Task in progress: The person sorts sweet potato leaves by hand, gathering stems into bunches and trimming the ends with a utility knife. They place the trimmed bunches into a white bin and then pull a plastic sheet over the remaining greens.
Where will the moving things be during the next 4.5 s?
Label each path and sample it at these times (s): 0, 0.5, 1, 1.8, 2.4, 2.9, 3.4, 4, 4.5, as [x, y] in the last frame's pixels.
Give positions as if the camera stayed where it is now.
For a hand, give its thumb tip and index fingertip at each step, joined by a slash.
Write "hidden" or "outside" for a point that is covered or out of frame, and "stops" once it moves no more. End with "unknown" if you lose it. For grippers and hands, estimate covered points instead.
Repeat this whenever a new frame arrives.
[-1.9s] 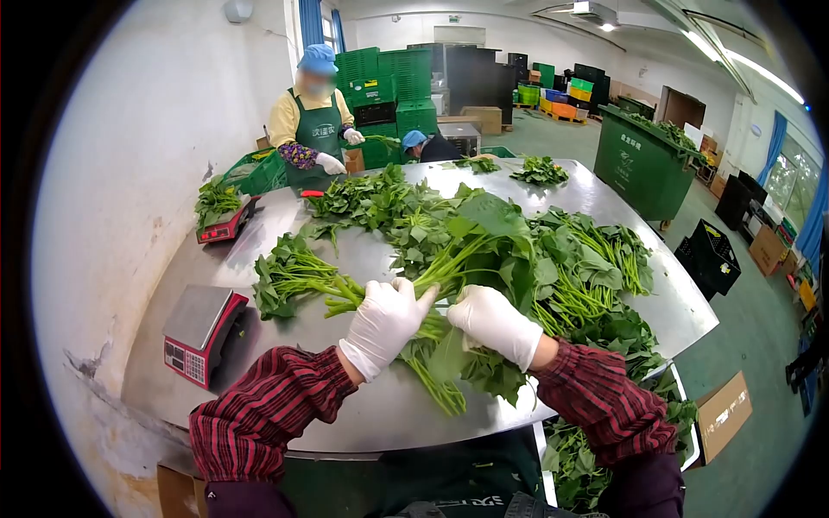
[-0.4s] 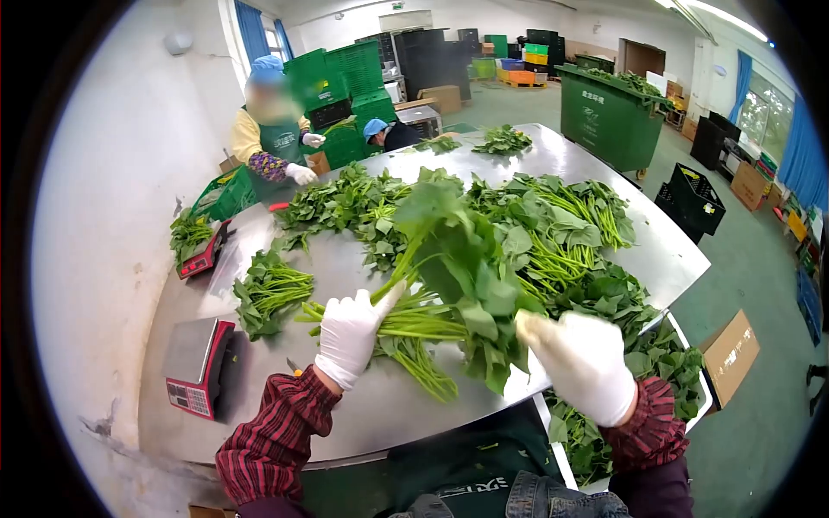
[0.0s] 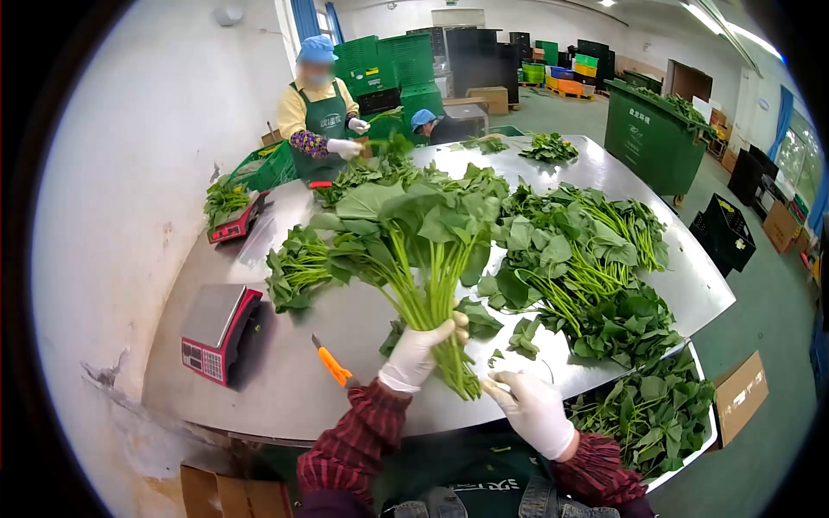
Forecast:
large bunch of sweet potato leaves: [417, 265] [445, 289] [472, 287] [593, 275] [561, 279] [546, 284] [546, 293] [562, 281] [552, 273]
left hand: [450, 323]/[454, 304] [487, 354]/[496, 340] [514, 364]/[508, 345] [517, 390]/[523, 374] [483, 353]/[493, 339] [470, 303]/[483, 288] [461, 279]/[459, 278] [529, 400]/[553, 387] [516, 377]/[554, 361]
right hand: [484, 396]/[498, 381] [462, 392]/[483, 343] [488, 380]/[491, 362] [610, 342]/[599, 348] [584, 359]/[570, 366] [563, 369]/[554, 378] [561, 365]/[552, 375] [589, 347]/[583, 361] [545, 376]/[536, 370]

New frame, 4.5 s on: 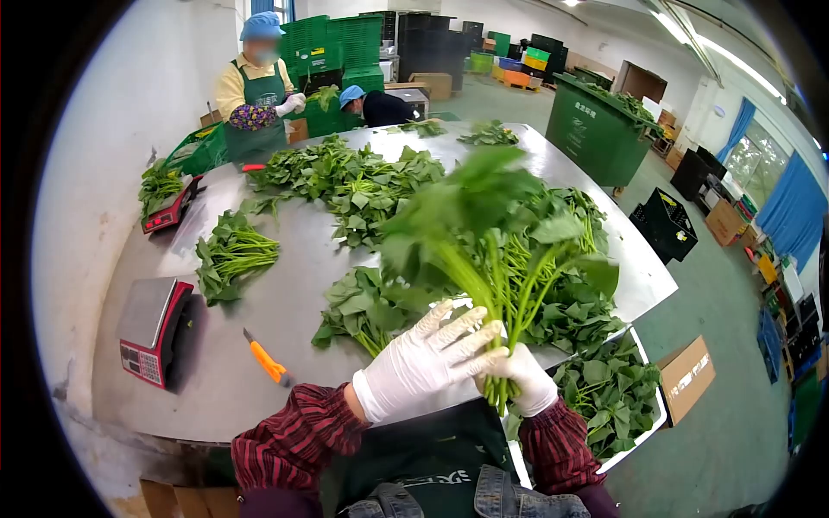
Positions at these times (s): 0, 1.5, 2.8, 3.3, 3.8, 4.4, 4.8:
large bunch of sweet potato leaves: [492, 259] [191, 398] [428, 359] [445, 360] [478, 379] [482, 381] [498, 387]
orange utility knife: [267, 359] [280, 342] [587, 420] [604, 406] [622, 317] [634, 323] [544, 398]
left hand: [457, 369]/[497, 351] [155, 378]/[163, 381] [398, 283]/[403, 301] [430, 289]/[435, 305] [483, 313]/[477, 318] [499, 319]/[486, 325] [525, 326]/[516, 331]
right hand: [488, 367]/[478, 361] [289, 347]/[299, 347] [534, 392]/[535, 392] [551, 364]/[565, 366] [584, 276]/[583, 288] [599, 300]/[608, 289] [511, 395]/[510, 387]

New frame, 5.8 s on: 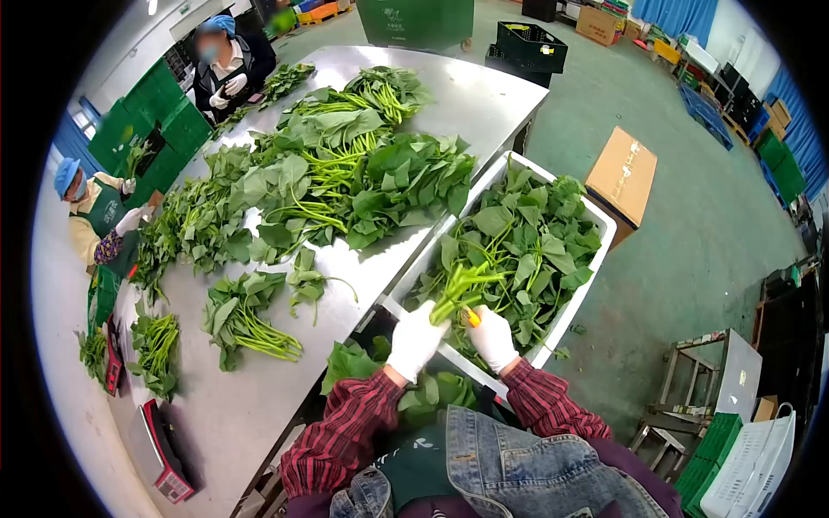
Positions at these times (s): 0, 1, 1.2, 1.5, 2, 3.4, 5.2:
large bunch of sweet potato leaves: [417, 352] [271, 336] [220, 356] [209, 413] [201, 462] [153, 352] [153, 352]
orange utility knife: [471, 316] [529, 300] [502, 308] [314, 403] [221, 429] [177, 412] [177, 412]
left hand: [448, 320]/[438, 314] [191, 331]/[198, 316] [187, 386]/[185, 364] [186, 436]/[180, 420] [172, 498]/[163, 486] [227, 402]/[225, 386] [350, 480]/[351, 479]
right hand: [466, 318]/[473, 318] [523, 292]/[533, 305] [501, 293]/[518, 304] [370, 379]/[387, 359] [262, 421]/[261, 400] [287, 421]/[286, 414] [378, 317]/[392, 323]

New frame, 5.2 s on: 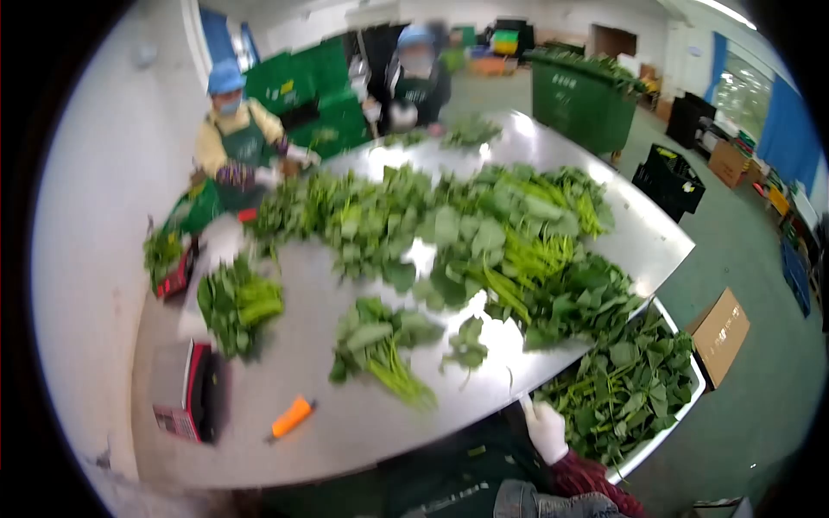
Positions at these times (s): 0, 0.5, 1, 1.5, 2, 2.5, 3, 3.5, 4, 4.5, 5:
small bunch of sweet potato leaves: [380, 347] [380, 348] [439, 297] [483, 263] [421, 319] [451, 320] [466, 309] [534, 283] [471, 298] stops
left hand: [377, 517]/[376, 517] [394, 429]/[394, 422] [420, 359]/[422, 340] [432, 350]/[432, 334] [425, 365]/[424, 356] [428, 370]/[427, 363] [453, 383]/[446, 376] [399, 357]/[395, 351] [430, 333]/[417, 315] [467, 398]/[466, 388] [468, 415]/[476, 407]
right hand: [526, 407]/[533, 416] [405, 404]/[426, 400] [479, 312]/[477, 329] [519, 309]/[507, 332] [443, 381]/[442, 392] [443, 349]/[442, 353] [447, 357]/[452, 357] [519, 308]/[514, 313] [458, 354]/[453, 350] [485, 339]/[475, 346] [476, 340]/[467, 347]

